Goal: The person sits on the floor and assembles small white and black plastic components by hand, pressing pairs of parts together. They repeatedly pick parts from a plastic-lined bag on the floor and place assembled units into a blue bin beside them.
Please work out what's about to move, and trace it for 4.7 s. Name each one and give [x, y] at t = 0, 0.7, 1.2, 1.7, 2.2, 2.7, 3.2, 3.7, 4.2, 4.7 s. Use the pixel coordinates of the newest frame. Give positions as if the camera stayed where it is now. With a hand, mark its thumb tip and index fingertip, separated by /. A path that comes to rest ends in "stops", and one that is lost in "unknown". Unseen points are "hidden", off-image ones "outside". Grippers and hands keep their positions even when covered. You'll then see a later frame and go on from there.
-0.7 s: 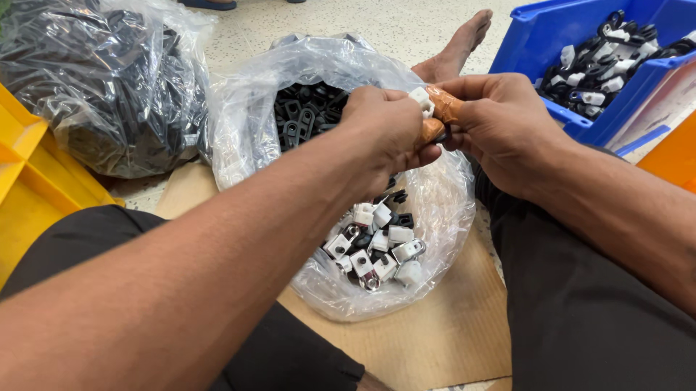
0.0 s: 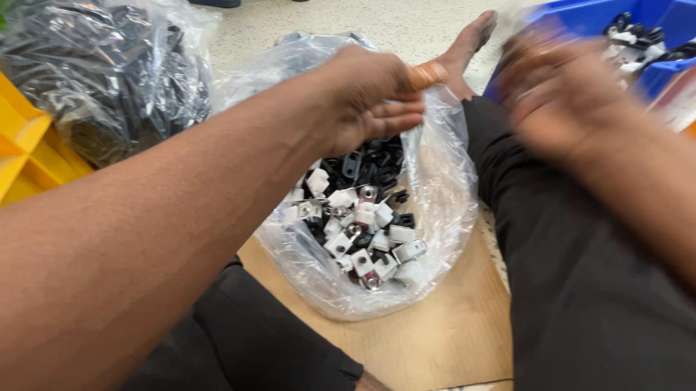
white plastic block with metal tab: hidden hidden [364, 221] [412, 106] [437, 97] [434, 87] [448, 82] [451, 79] [445, 85] [447, 69]
black plastic slotted link: hidden hidden hidden [395, 119] [390, 105] [408, 101] [424, 63] [432, 70] [425, 95] [432, 104]
left hand: [432, 78]/[417, 92] [371, 151]/[361, 134] [364, 203]/[372, 199] [382, 98]/[391, 92] [390, 123]/[378, 111] [420, 101]/[417, 119] [424, 86]/[425, 74] [430, 74]/[433, 79] [411, 78]/[417, 116] [426, 79]/[442, 74]
right hand: [543, 10]/[491, 32] [506, 68]/[492, 83] [501, 75]/[487, 85] [443, 73]/[422, 85] [445, 94]/[432, 75] [430, 104]/[429, 77] [442, 98]/[439, 86] [459, 93]/[441, 86] [453, 101]/[443, 87] [456, 80]/[448, 75]

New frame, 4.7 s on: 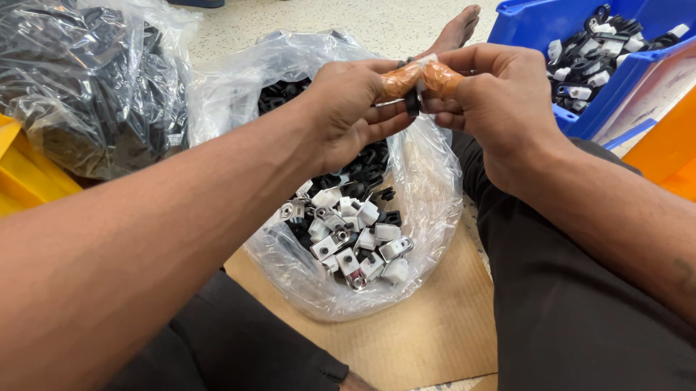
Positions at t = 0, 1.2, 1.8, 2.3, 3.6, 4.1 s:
white plastic block with metal tab: [426, 64] [438, 80] [442, 105] [426, 137] [398, 87] [423, 82]
black plastic slotted link: [412, 100] [431, 102] [433, 123] [416, 149] [425, 110] [435, 119]
left hand: [406, 75]/[422, 69] [445, 66]/[444, 79] [445, 92]/[454, 105] [424, 106]/[429, 121] [403, 94]/[417, 105] [427, 95]/[432, 107]
right hand: [435, 75]/[427, 70] [449, 80]/[430, 70] [450, 70]/[430, 72] [431, 80]/[415, 92] [432, 85]/[419, 93] [432, 71]/[419, 72]

